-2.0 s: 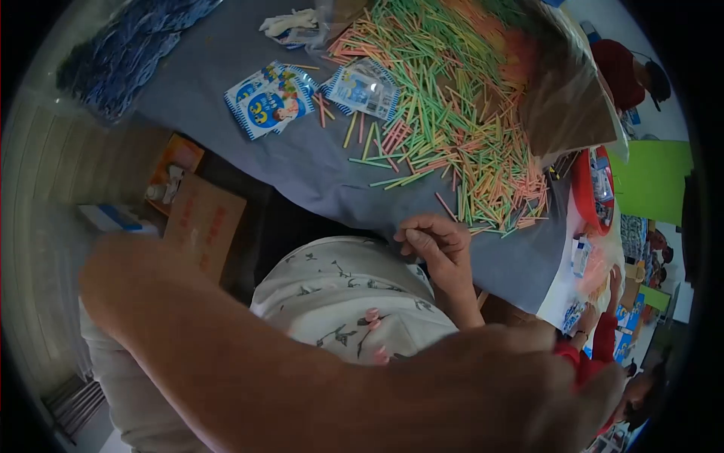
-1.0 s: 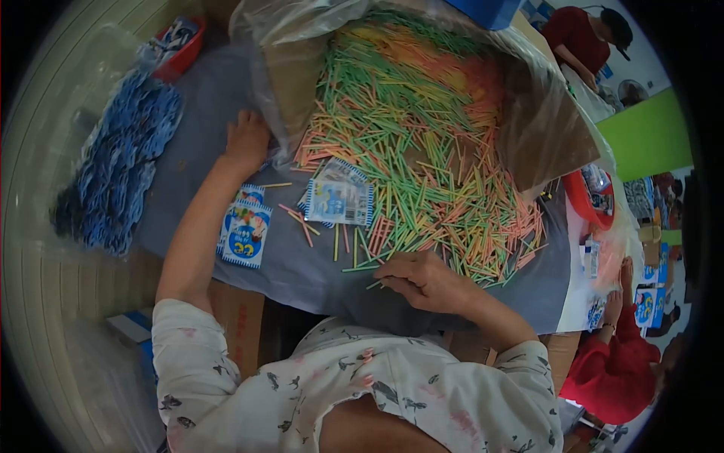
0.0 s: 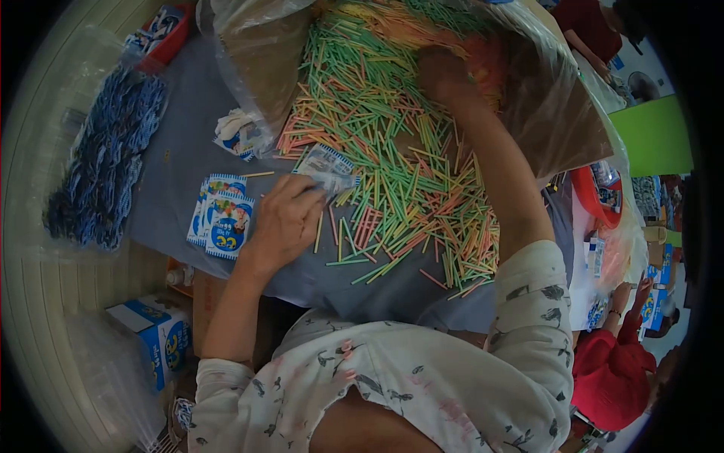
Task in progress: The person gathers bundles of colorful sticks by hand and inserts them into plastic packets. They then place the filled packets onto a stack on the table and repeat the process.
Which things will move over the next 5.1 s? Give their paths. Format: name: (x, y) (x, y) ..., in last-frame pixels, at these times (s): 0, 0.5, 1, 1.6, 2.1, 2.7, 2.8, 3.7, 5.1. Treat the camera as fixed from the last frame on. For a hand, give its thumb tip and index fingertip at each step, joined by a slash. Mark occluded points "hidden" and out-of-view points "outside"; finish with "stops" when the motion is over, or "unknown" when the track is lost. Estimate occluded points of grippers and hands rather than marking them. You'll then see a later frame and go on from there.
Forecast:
blue and white plastic packet: (321, 173) (320, 175) (317, 180) (307, 174) (305, 170) (369, 148) (389, 144) (426, 129) (232, 229)
blue and white plastic packet: hidden hidden hidden hidden hidden hidden hidden (298, 176) (315, 170)
bundle of colorful sticks: hidden (475, 75) (473, 105) (487, 108) (471, 122) (470, 125) (444, 130) (447, 117) hidden
left hand: (316, 210)/(320, 198) (313, 203)/(317, 185) (298, 203)/(307, 179) (296, 199)/(303, 182) (303, 196)/(301, 191) (361, 175)/(360, 162) (381, 167)/(382, 155) (416, 144)/(417, 132) (322, 194)/(321, 182)
right hand: (426, 72)/(428, 67) (462, 62)/(445, 72) (447, 98)/(444, 104) (468, 97)/(463, 105) (442, 108)/(437, 114) (491, 94)/(439, 74) (463, 96)/(407, 81) (473, 103)/(430, 59) (449, 118)/(447, 115)

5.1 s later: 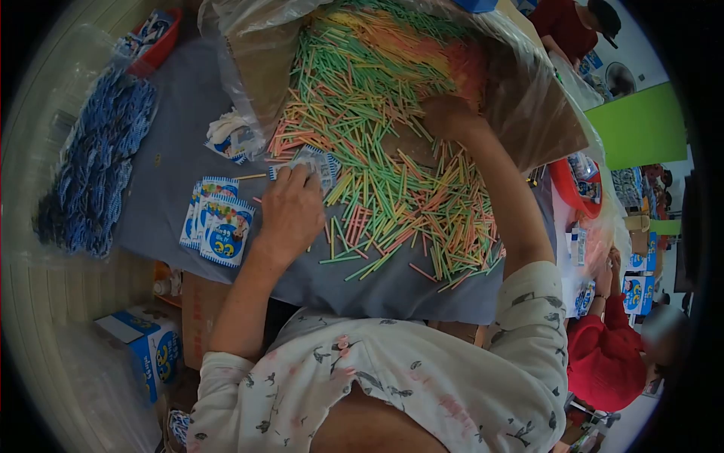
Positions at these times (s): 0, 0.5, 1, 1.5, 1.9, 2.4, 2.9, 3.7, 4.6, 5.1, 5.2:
blue and white plastic packet: (308, 170) (313, 173) (314, 181) (308, 183) (352, 154) (373, 148) (401, 125) (245, 215) (242, 226) stops
blue and white plastic packet: hidden hidden hidden hidden hidden hidden hidden (306, 185) (313, 172) (309, 177) (309, 186)
bundle of colorful sticks: hidden (430, 101) (436, 116) (449, 118) (448, 119) (412, 129) hidden hidden hidden hidden hidden
bundle of colorful sticks: hidden hidden hidden hidden hidden hidden hidden hidden (467, 98) (420, 117) (408, 124)
left hand: (314, 194)/(313, 182) (318, 190)/(317, 178) (311, 194)/(309, 186) (301, 193)/(297, 186) (339, 169)/(332, 166) (363, 162)/(356, 155) (391, 126)/(391, 108) (253, 208)/(251, 185) (307, 191)/(304, 190) (301, 201)/(304, 185) (302, 201)/(304, 187)
right hand: (432, 120)/(429, 117) (423, 114)/(422, 90) (415, 109)/(414, 111) (426, 103)/(408, 109) (468, 89)/(413, 103) (413, 105)/(361, 130) (423, 81)/(388, 73) (464, 108)/(458, 94) (444, 95)/(440, 100) (396, 113)/(392, 116) (383, 121)/(379, 126)

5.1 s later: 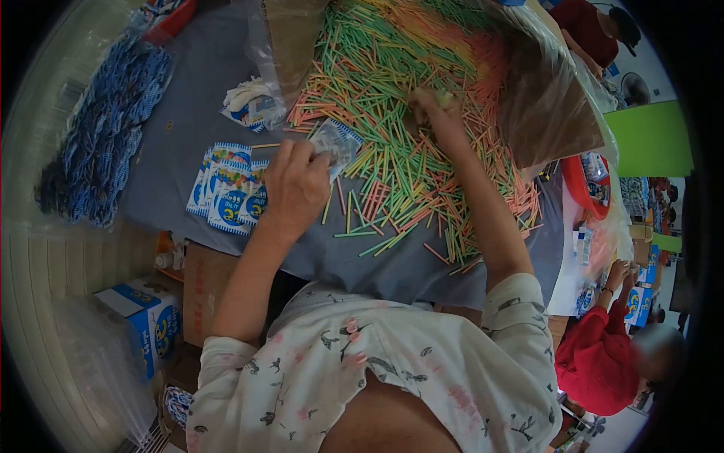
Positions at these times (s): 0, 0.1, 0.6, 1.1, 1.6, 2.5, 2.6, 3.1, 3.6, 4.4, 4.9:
blue and white plastic packet: (331, 147) (331, 156) (329, 151) (322, 149) (327, 152) (393, 128) (392, 124) (389, 119) (395, 116) (248, 191) (251, 194)
bundle of colorful sticks: (445, 100) (432, 105) (401, 102) (459, 67) (464, 83) (459, 101) (454, 105) (440, 101) (430, 97) hidden hidden
left hand: (321, 172)/(325, 156) (322, 172)/(325, 158) (321, 169)/(323, 165) (313, 170)/(315, 164) (315, 172)/(315, 161) (385, 152)/(384, 141) (386, 150)/(384, 140) (381, 144)/(380, 131) (390, 136)/(390, 116) (248, 207)/(240, 178) (329, 188)/(327, 176)
right hand: (421, 93)/(416, 96) (407, 100)/(403, 104) (410, 105)/(402, 92) (437, 70)/(430, 66) (450, 71)/(437, 68) (481, 63)/(408, 88) (464, 64)/(394, 93) (442, 66)/(388, 89) (390, 93)/(358, 107) (488, 102)/(483, 92) (481, 75)/(483, 57)

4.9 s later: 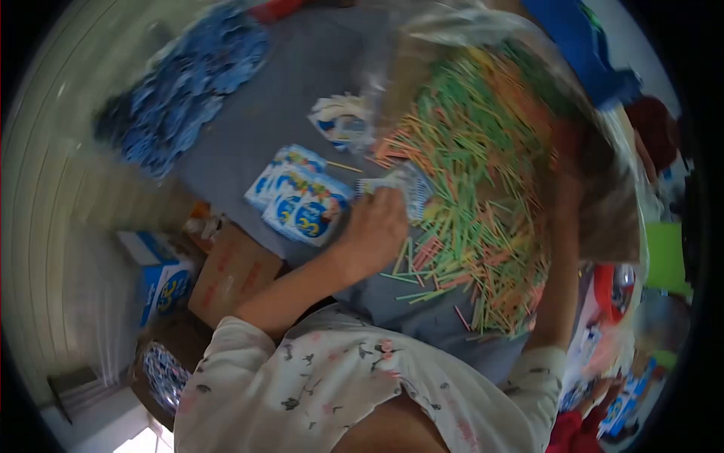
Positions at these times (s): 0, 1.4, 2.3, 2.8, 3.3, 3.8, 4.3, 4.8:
blue and white plastic packet: (390, 190) (394, 194) (431, 200) (452, 207) (344, 237) (317, 223) stops
bundle of colorful sticks: hidden (559, 192) (505, 213) hidden hidden hidden hidden hidden
bundle of colorful sticks: hidden hidden hidden hidden hidden hidden (548, 162) (538, 191)
left hand: (392, 230)/(393, 218) (382, 207)/(387, 196) (430, 221)/(431, 211) (446, 223)/(449, 210) (344, 250)/(353, 231) (406, 219)/(413, 199) (410, 207)/(408, 203) (398, 213)/(397, 214)
right hand: (552, 161)/(559, 144) (548, 174)/(527, 167) (525, 190)/(462, 187) (481, 209)/(456, 168) (520, 182)/(516, 175) (550, 170)/(553, 160) (543, 169)/(549, 156) (538, 173)/(523, 166)

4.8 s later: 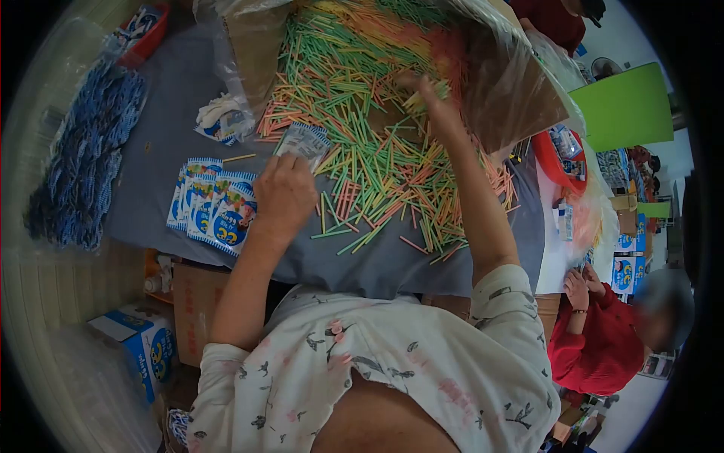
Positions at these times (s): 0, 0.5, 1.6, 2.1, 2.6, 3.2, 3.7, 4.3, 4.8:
blue and white plastic packet: (301, 148) (298, 150) hidden (235, 198) (235, 205) stops
blue and white plastic packet: hidden hidden (291, 151) (291, 151) (304, 147) (305, 146) (307, 147) (329, 145) (344, 138)
bundle of colorful sticks: (430, 95) (444, 90) hidden hidden hidden hidden hidden hidden hidden
bundle of colorful sticks: hidden hidden hidden hidden hidden (425, 79) (459, 76) (421, 110) (397, 107)
left hand: (300, 173)/(299, 174) (291, 172)/(291, 171) (341, 174)/(340, 160) (228, 199)/(219, 188) (310, 171)/(303, 164) (301, 167)/(303, 158) (299, 162)/(298, 158) (315, 163)/(312, 156) (328, 158)/(329, 146)
right hand: (420, 78)/(405, 80) (426, 82)/(408, 82) (326, 158)/(295, 148) (447, 106)/(433, 84) (420, 90)/(424, 87) (410, 85)/(419, 79) (429, 64)/(417, 65) (407, 85)/(359, 75) (390, 92)/(326, 94)

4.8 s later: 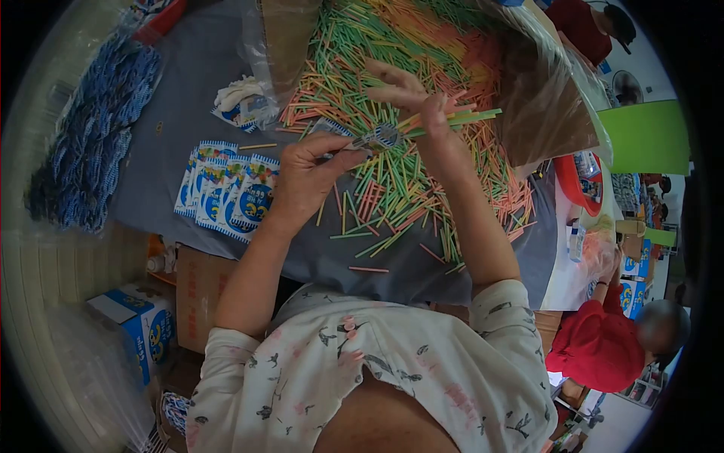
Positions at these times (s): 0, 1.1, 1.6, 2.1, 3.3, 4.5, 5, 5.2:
blue and white plastic packet: (376, 138) (302, 185) (271, 197) (262, 201) hidden hidden hidden hidden
blue and white plastic packet: hidden (323, 165) (323, 165) (329, 143) (337, 146) (330, 147) (334, 145) (352, 143)
bundle of colorful sticks: hidden hidden hidden (428, 132) (469, 117) (425, 113) (427, 102) (453, 98)
left hand: (359, 159)/(360, 146) (292, 205)/(294, 196) (262, 200)/(251, 187) (326, 168)/(325, 160) (321, 162)/(319, 157) (319, 167)/(316, 165) (324, 169)/(319, 162) (332, 163)/(326, 154)
right hand: (441, 101)/(366, 92) (383, 263)/(380, 255) (437, 197)/(428, 187) (419, 167)/(418, 157) (450, 110)/(445, 116) (400, 117)/(395, 109) (417, 92)/(405, 102) (429, 88)/(412, 96)

